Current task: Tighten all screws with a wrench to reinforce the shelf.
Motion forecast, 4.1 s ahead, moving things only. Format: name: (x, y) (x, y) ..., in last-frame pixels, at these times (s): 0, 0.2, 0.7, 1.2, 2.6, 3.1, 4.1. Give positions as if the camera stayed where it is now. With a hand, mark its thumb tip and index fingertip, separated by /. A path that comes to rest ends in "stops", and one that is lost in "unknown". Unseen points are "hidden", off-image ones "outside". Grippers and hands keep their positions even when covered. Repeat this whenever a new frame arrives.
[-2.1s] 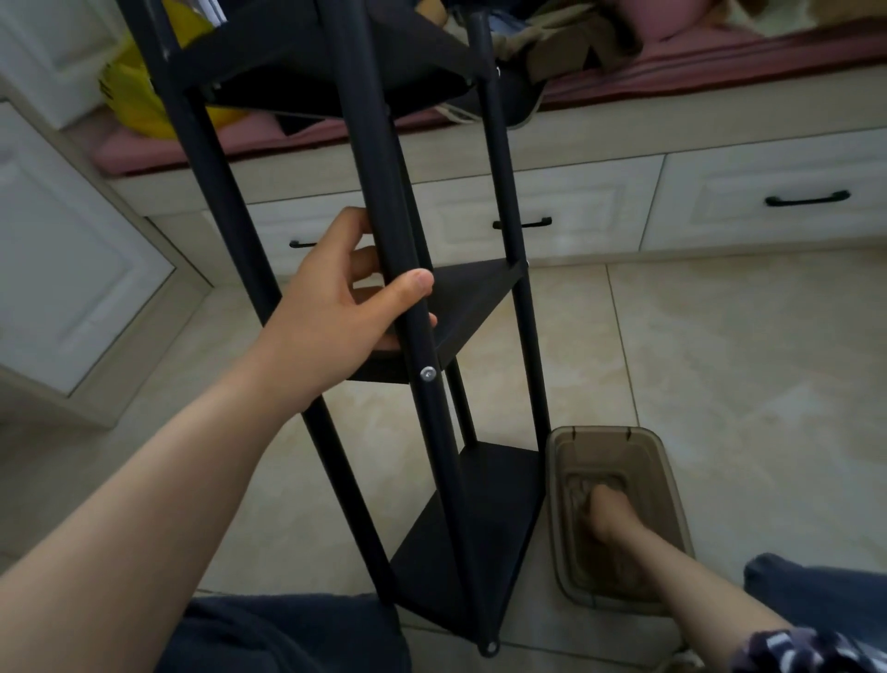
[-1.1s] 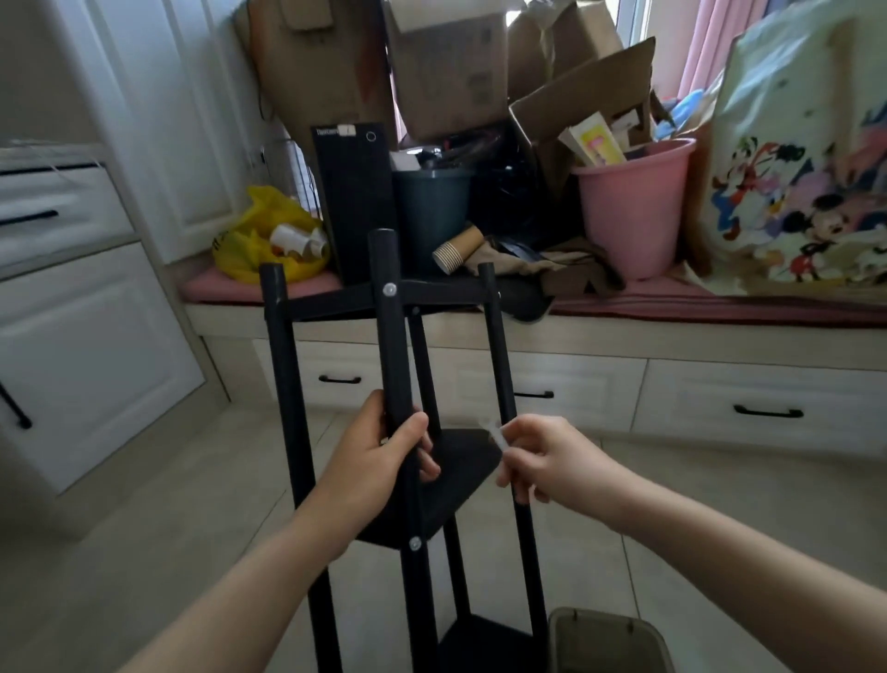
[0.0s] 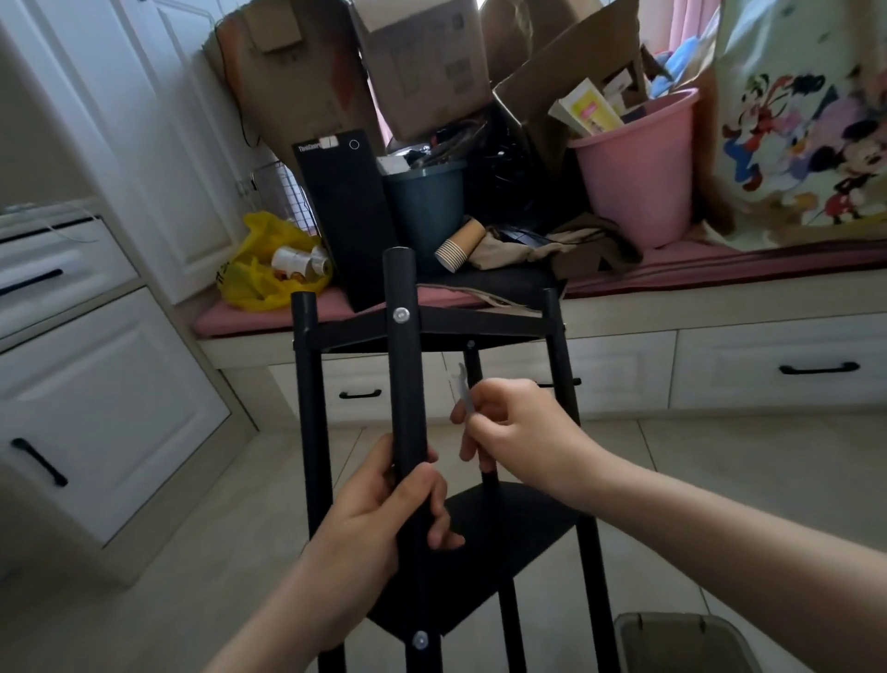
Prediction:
black three-tier shelf: (457, 548) (468, 545) (481, 542) (470, 547) (467, 562) (468, 564) (477, 562)
small silver wrench: (466, 395) (458, 384) (442, 371) (419, 376) (407, 357) (403, 354) (417, 355)
left hand: (434, 475)/(442, 469) (440, 470)/(456, 456) (431, 454)/(435, 458) (412, 460)/(416, 465) (403, 479)/(399, 495) (400, 471)/(399, 488) (392, 462)/(401, 485)
right hand: (471, 414)/(453, 420) (464, 402)/(448, 418) (445, 384)/(425, 394) (412, 390)/(403, 412) (408, 367)/(397, 389) (401, 361)/(393, 388) (420, 366)/(417, 401)

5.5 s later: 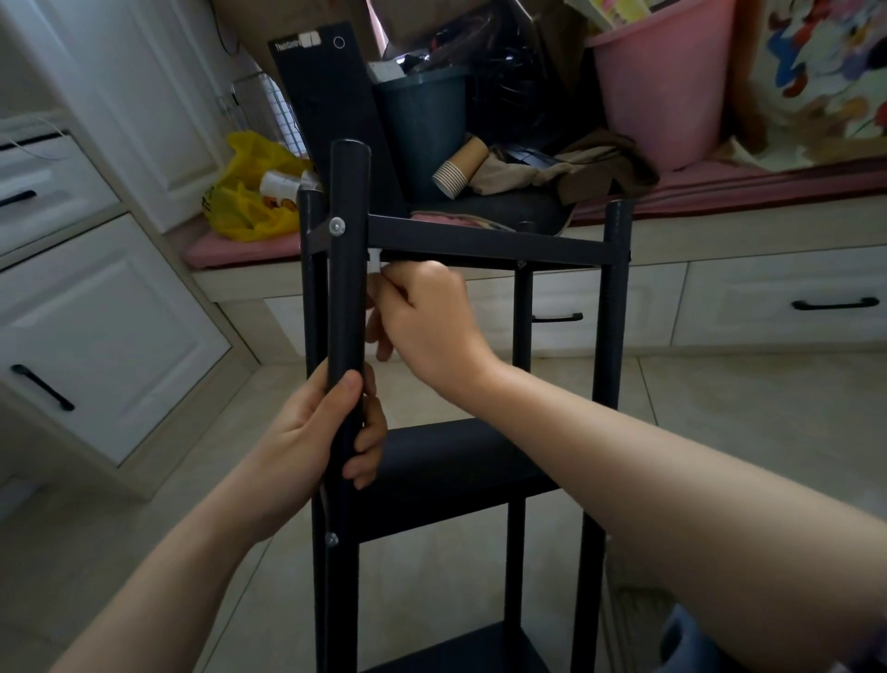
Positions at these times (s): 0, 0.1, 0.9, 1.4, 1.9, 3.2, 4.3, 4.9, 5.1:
black three-tier shelf: (450, 476) (448, 476) (449, 475) (452, 477) (442, 479) (428, 465) (393, 452) (405, 464) (409, 465)
small silver wrench: (374, 264) (374, 271) (385, 262) (383, 261) (381, 259) (557, 290) (486, 303) (458, 322) (450, 326)
left hand: (366, 368)/(375, 397) (362, 373)/(373, 396) (369, 379)/(374, 398) (373, 377)/(379, 399) (368, 373)/(376, 396) (356, 380)/(326, 393) (267, 368)/(264, 382) (282, 372)/(277, 378) (288, 391)/(262, 380)
right hand: (376, 280)/(367, 313) (381, 287)/(375, 323) (390, 273)/(378, 302) (372, 270)/(365, 296) (378, 270)/(367, 291) (542, 307)/(534, 320) (478, 323)/(475, 343) (448, 352)/(446, 371) (443, 354)/(436, 374)

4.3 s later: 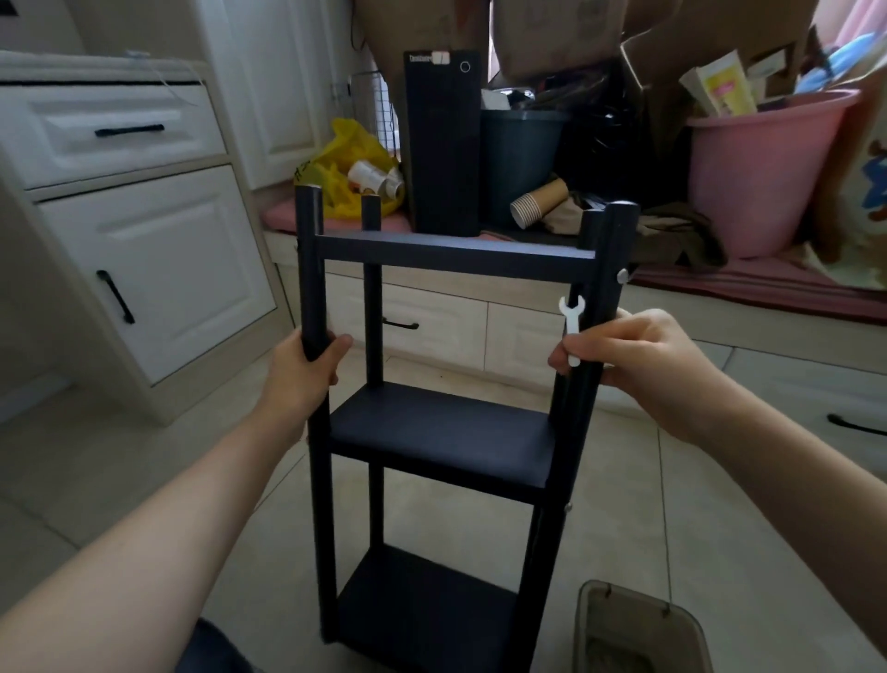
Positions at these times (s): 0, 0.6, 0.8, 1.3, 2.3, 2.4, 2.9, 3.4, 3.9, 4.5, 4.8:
black three-tier shelf: (443, 437) (452, 451) (454, 452) (473, 452) (523, 487) (521, 487) (507, 473) (512, 488) (519, 491) stops
small silver wrench: (572, 329) (549, 337) (542, 339) (522, 315) (507, 290) (511, 290) (512, 307) (503, 287) (503, 271) (497, 275) (492, 272)
left hand: (345, 333)/(337, 345) (354, 340)/(347, 344) (353, 359)/(331, 343) (536, 453)/(535, 404) (522, 394)/(518, 416) (513, 378)/(513, 409) (479, 358)/(473, 393) (472, 354)/(466, 401) (480, 364)/(474, 409) (477, 367)/(476, 414) (473, 375)/(474, 423)
right hand: (560, 344)/(553, 360) (532, 361)/(529, 377) (527, 361)/(521, 376) (513, 335)/(492, 347) (496, 308)/(478, 328) (502, 308)/(482, 326) (507, 319)/(493, 345) (501, 297)/(491, 327) (502, 276)/(487, 308) (494, 284)/(475, 304) (488, 281)/(474, 300)

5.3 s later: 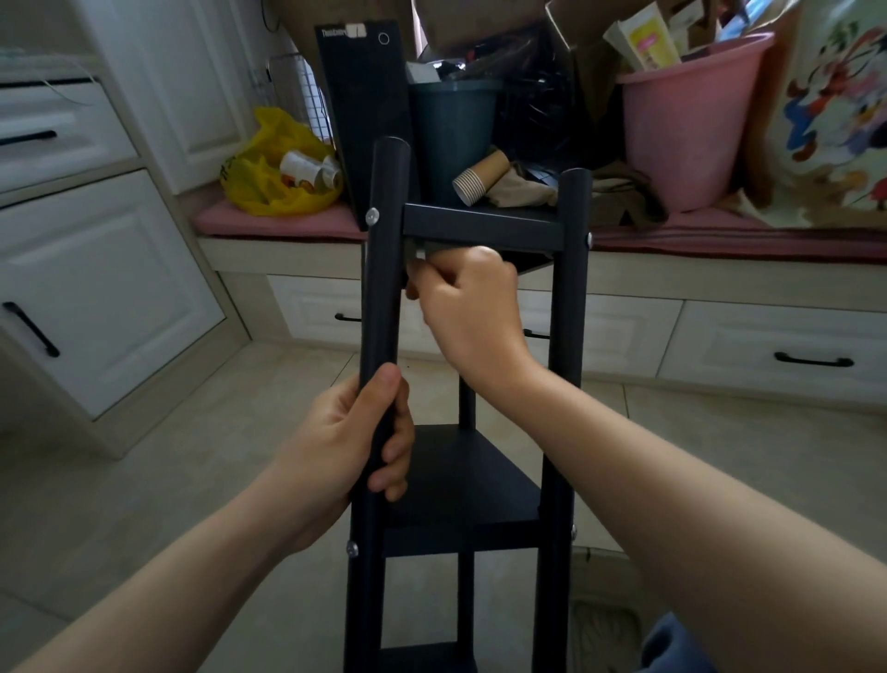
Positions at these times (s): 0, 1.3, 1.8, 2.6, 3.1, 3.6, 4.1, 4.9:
black three-tier shelf: (455, 488) (458, 495) (453, 491) (453, 491) (453, 492) (442, 486) (422, 473) (430, 452)
small silver wrench: (420, 255) hidden (420, 258) (402, 258) (409, 258) (417, 258) (504, 254) (519, 240)
left hand: (403, 355)/(407, 414) (400, 379)/(403, 427) (400, 368)/(402, 417) (399, 371)/(403, 420) (402, 374)/(403, 423) (389, 353)/(393, 407) (375, 355)/(365, 407) (362, 347)/(359, 385)
right hand: (419, 262)/(413, 304) (412, 261)/(403, 280) (420, 264)/(427, 307) (398, 264)/(391, 292) (398, 258)/(392, 284) (417, 264)/(425, 310) (501, 259)/(495, 300) (507, 247)/(499, 282)

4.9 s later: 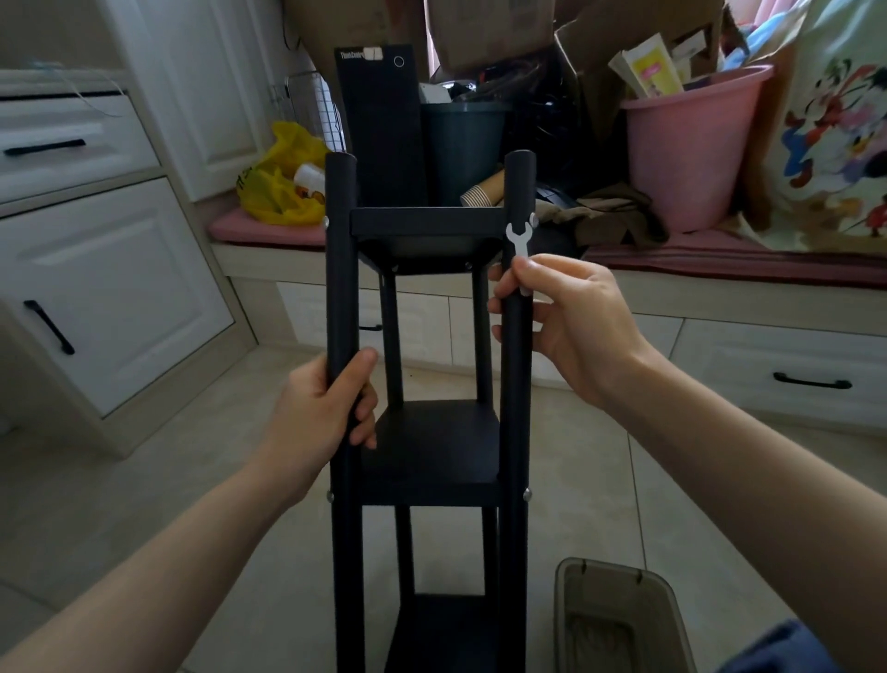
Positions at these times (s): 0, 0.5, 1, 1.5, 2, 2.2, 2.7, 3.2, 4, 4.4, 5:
black three-tier shelf: (432, 451) (444, 446) (453, 453) (447, 453) (438, 455) (439, 462) (443, 479) (441, 478) (434, 475) (425, 476) (438, 475)
small silver wrench: (521, 255) (507, 251) (469, 264) (420, 275) (447, 294) (444, 297) (422, 293) (400, 280) (390, 270) (394, 270) (401, 269)
left hand: (372, 350)/(368, 386) (366, 349)/(367, 383) (351, 347)/(347, 360) (395, 335)/(430, 347) (398, 338)/(400, 374) (394, 330)/(398, 367) (400, 331)/(406, 367) (378, 332)/(385, 371) stops
right hand: (510, 262)/(502, 294) (495, 263)/(483, 300) (463, 278)/(446, 310) (423, 291)/(401, 314) (441, 303)/(425, 331) (437, 306)/(423, 334) (421, 301)/(400, 321) (400, 289)/(385, 317) (388, 279)/(378, 306) (378, 281)/(368, 299) (401, 279)/(396, 315)

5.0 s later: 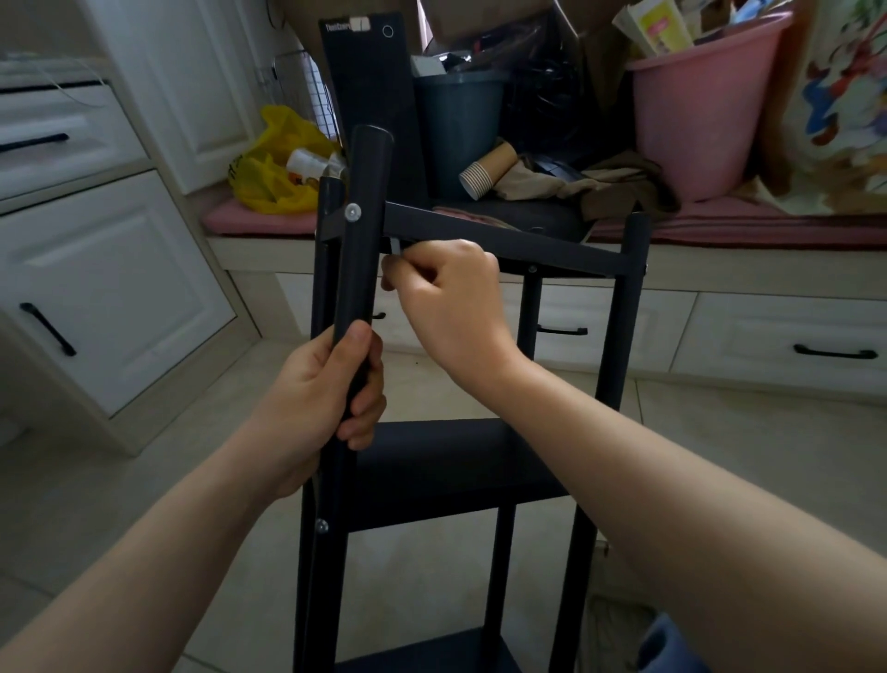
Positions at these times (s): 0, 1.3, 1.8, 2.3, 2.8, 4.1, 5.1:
black three-tier shelf: (443, 472) (440, 473) (441, 475) (447, 473) (451, 475) (426, 464) (399, 454)
small silver wrench: (395, 250) (384, 256) (385, 252) (417, 276) (446, 298) (584, 304) (479, 307)
left hand: (370, 315)/(379, 363) (362, 323)/(371, 369) (364, 324)/(374, 372) (374, 323)/(380, 373) (391, 330)/(360, 386) (341, 338)/(327, 363) (256, 332)/(261, 366)
right hand: (395, 262)/(391, 301) (382, 268)/(383, 311) (381, 262)/(375, 299) (379, 256)/(369, 277) (443, 310)/(438, 340) (572, 311)/(555, 324) (468, 325)/(453, 342)

